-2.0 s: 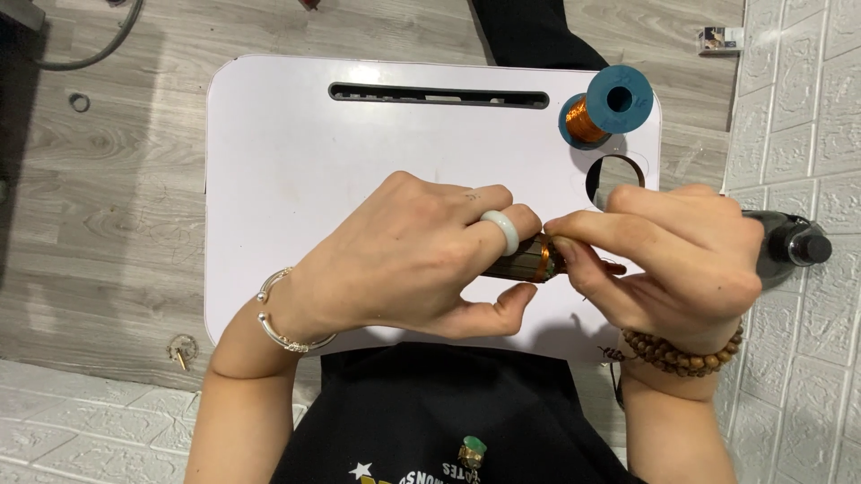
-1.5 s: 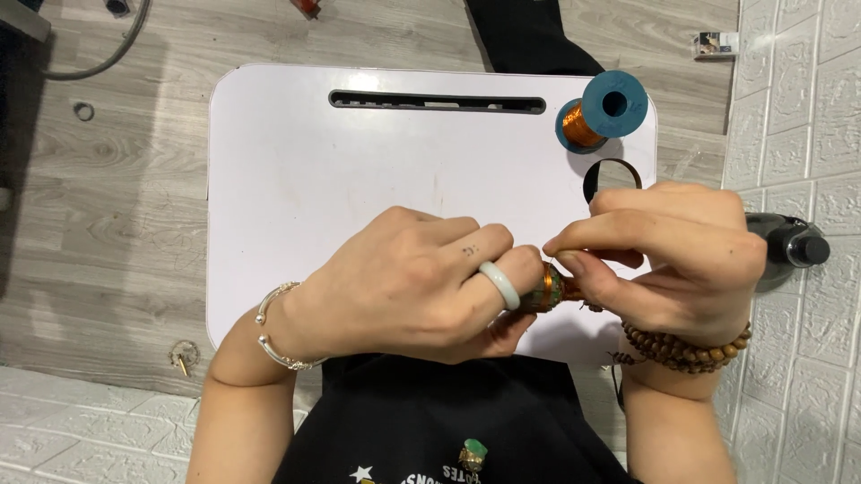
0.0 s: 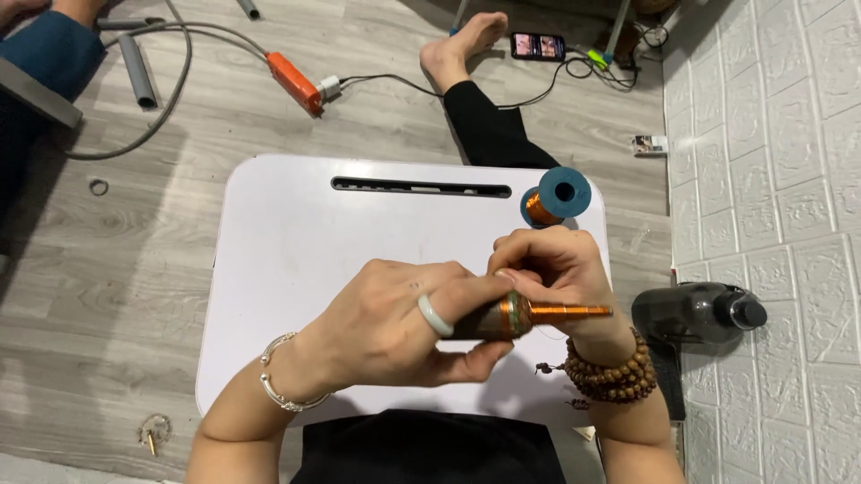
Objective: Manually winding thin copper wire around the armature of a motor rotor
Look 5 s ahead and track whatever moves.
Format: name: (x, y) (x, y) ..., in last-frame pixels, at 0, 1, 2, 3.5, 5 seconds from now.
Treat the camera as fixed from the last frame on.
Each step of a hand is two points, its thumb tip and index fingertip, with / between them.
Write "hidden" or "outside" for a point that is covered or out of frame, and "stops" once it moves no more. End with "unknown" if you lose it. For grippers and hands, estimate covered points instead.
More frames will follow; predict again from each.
motor rotor with copper-wrapped shaft: (509, 316) (483, 222) (487, 223) (519, 279) (541, 353)
thin copper wire strand: (494, 273) (500, 253) (498, 268) (524, 284) (531, 317)
left hand: (503, 332)/(513, 284) (479, 263)/(504, 202) (487, 258)/(509, 200) (502, 294)/(511, 243) (524, 341)/(539, 317)
right hand: (499, 280)/(500, 282) (512, 263)/(511, 260) (510, 273)/(505, 269) (517, 271)/(532, 275) (538, 323)/(545, 313)

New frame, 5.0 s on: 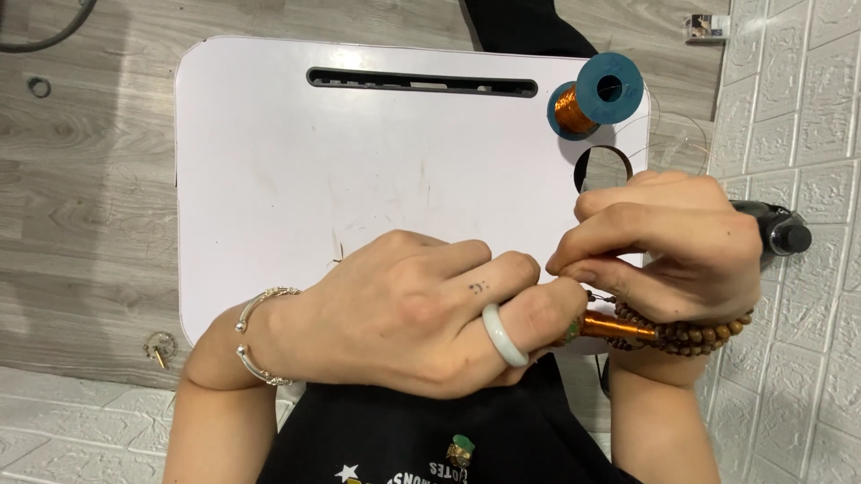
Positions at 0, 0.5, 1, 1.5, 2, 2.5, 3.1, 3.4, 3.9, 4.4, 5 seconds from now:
motor rotor with copper-wrapped shaft: (565, 327) (567, 296) (524, 154) (517, 177) (522, 178) (523, 164) (522, 176) (537, 190) (529, 220) (537, 227) (570, 280)
thin copper wire strand: (550, 273) (542, 236) (533, 200) (537, 198) (541, 196) (544, 195) hidden hidden hidden hidden (552, 184)
left hand: (544, 310)/(566, 282) (559, 303)/(581, 237) (527, 194)/(546, 92) (502, 221)/(538, 124) (514, 224)/(555, 130) (518, 210)/(544, 111) (514, 218)/(550, 124) (542, 235)/(570, 140) (509, 264)/(571, 174) (510, 266)/(575, 176) (556, 309)/(569, 216)
right hand: (558, 281)/(569, 268) (564, 248)/(564, 240) (540, 199)/(547, 205) (538, 194)/(548, 185) (547, 191)/(551, 184) (545, 188)/(546, 190) (549, 193)/(553, 183) (573, 221)/(567, 205) (564, 228)/(571, 199) (569, 237)/(573, 196) (571, 182)/(571, 173)

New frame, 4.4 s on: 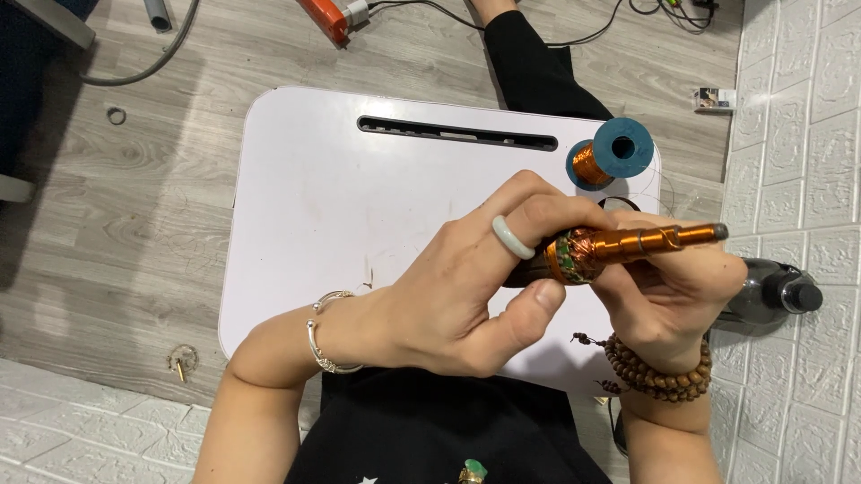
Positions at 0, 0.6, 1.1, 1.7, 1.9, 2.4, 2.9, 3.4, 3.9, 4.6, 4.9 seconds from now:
motor rotor with copper-wrapped shaft: (569, 257) (595, 305) (595, 317) (593, 317) (600, 318) (582, 281) (526, 220) (516, 217) (523, 217) (508, 187) (502, 186)
thin copper wire strand: hidden (577, 226) (590, 249) (578, 242) (576, 241) (565, 231) (554, 221) (544, 212) (553, 214) (540, 208) (538, 218)
left hand: (545, 288)/(602, 218) (581, 331)/(595, 251) (577, 344)/(588, 274) (577, 346)/(578, 303) (583, 357)/(593, 311) (550, 320)/(619, 238) (505, 251)/(550, 192) (494, 239)/(562, 180) (506, 249)/(556, 189) (502, 223)/(539, 156) (494, 228)/(532, 156)
right hand: (591, 272)/(595, 237) (594, 225)/(594, 217) (595, 249)/(604, 237) (585, 229)/(584, 221) (579, 225)/(577, 219) (574, 243)/(563, 213) (553, 206)/(544, 190) (551, 220)/(544, 206) (557, 218)/(557, 202) (557, 232)/(552, 221) (558, 246)/(553, 235)

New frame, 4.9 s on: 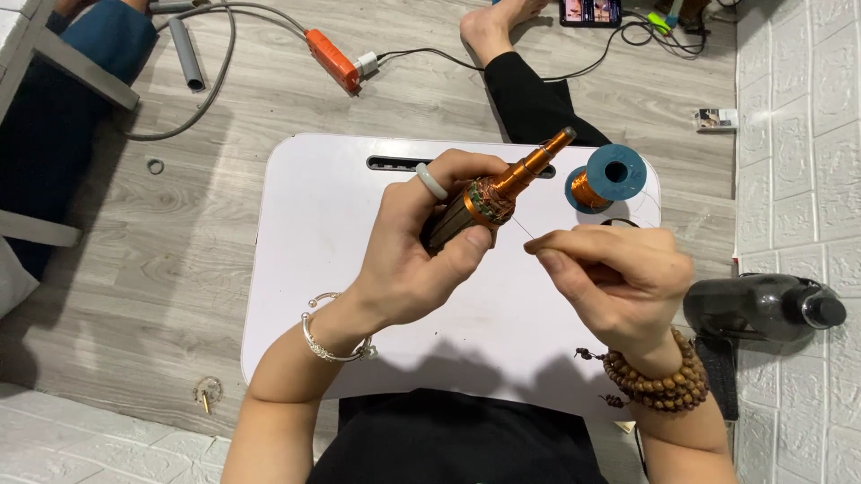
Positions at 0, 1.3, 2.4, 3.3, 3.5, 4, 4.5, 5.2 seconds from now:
motor rotor with copper-wrapped shaft: (484, 204) (495, 213) (491, 200) (473, 207) (477, 207) (493, 192) (535, 243) (543, 277)
thin copper wire strand: (525, 234) (531, 261) (527, 260) (528, 255) (520, 255) (531, 254) (538, 273) (557, 267)
left hand: (480, 242)/(509, 177) (491, 246)/(524, 185) (499, 224)/(526, 174) (488, 221)/(508, 185) (491, 223)/(514, 186) (486, 232)/(515, 153) (526, 273)/(554, 213) (527, 307)/(539, 268)
right hand: (545, 259)/(539, 248) (543, 297)/(540, 279) (546, 285)/(538, 271) (547, 275)/(534, 275) (543, 281)/(528, 283) (543, 276)/(539, 268) (547, 279)/(549, 285) (558, 273)/(569, 271)

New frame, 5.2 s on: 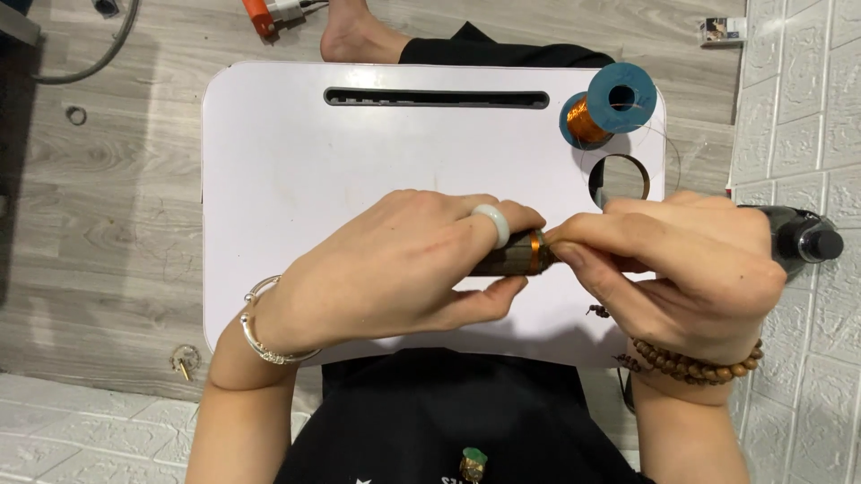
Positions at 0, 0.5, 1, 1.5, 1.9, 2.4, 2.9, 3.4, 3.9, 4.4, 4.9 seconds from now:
motor rotor with copper-wrapped shaft: (529, 253) (535, 274) (542, 305) (541, 281) (511, 195) (502, 191) (500, 206) (506, 210) (508, 197) (500, 216) (510, 232)
thin copper wire strand: (545, 239) (541, 240) (528, 233) (546, 213) (531, 230) (532, 230) (531, 240) (531, 249) (531, 244) (515, 273) (528, 265)
left hand: (510, 287)/(524, 242) (519, 297)/(500, 254) (520, 321)/(540, 261) (522, 333)/(539, 238) (507, 227)/(565, 137) (492, 236)/(535, 149) (492, 257)/(535, 170) (498, 264)/(543, 177) (499, 248)/(546, 159) (502, 264)/(535, 193) (495, 267)/(542, 214)
right hand: (546, 246)/(559, 244) (548, 248)/(554, 238) (553, 260)/(551, 249) (560, 227)/(549, 219) (550, 231)/(543, 212) (539, 242)/(543, 238) (540, 257)/(543, 254) (541, 266)/(543, 256) (539, 269)/(541, 259) (532, 288)/(530, 279) (534, 288)/(526, 277)

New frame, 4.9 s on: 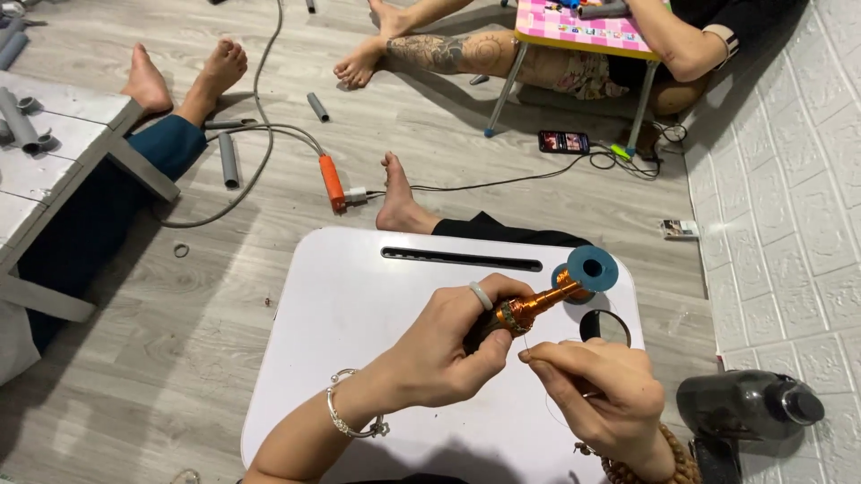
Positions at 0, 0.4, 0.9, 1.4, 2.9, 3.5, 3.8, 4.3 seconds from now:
motor rotor with copper-wrapped shaft: (511, 316) (511, 315) (514, 319) (518, 319) (519, 306) (519, 279) (519, 288) (526, 319)
thin copper wire strand: (526, 348) (525, 344) (527, 348) (527, 348) (537, 331) (523, 306) (528, 316) (528, 344)
left hand: (501, 341)/(534, 305) (497, 339)/(537, 298) (497, 337)/(542, 298) (506, 337)/(543, 303) (512, 331)/(540, 281) (510, 302)/(530, 248) (511, 315)/(517, 256) (507, 340)/(524, 296)
right hand: (532, 368)/(524, 358) (529, 362)/(527, 350) (536, 364)/(531, 351) (539, 360)/(537, 350) (537, 335)/(541, 326) (535, 313)/(532, 312) (544, 327)/(540, 322) (538, 340)/(544, 354)

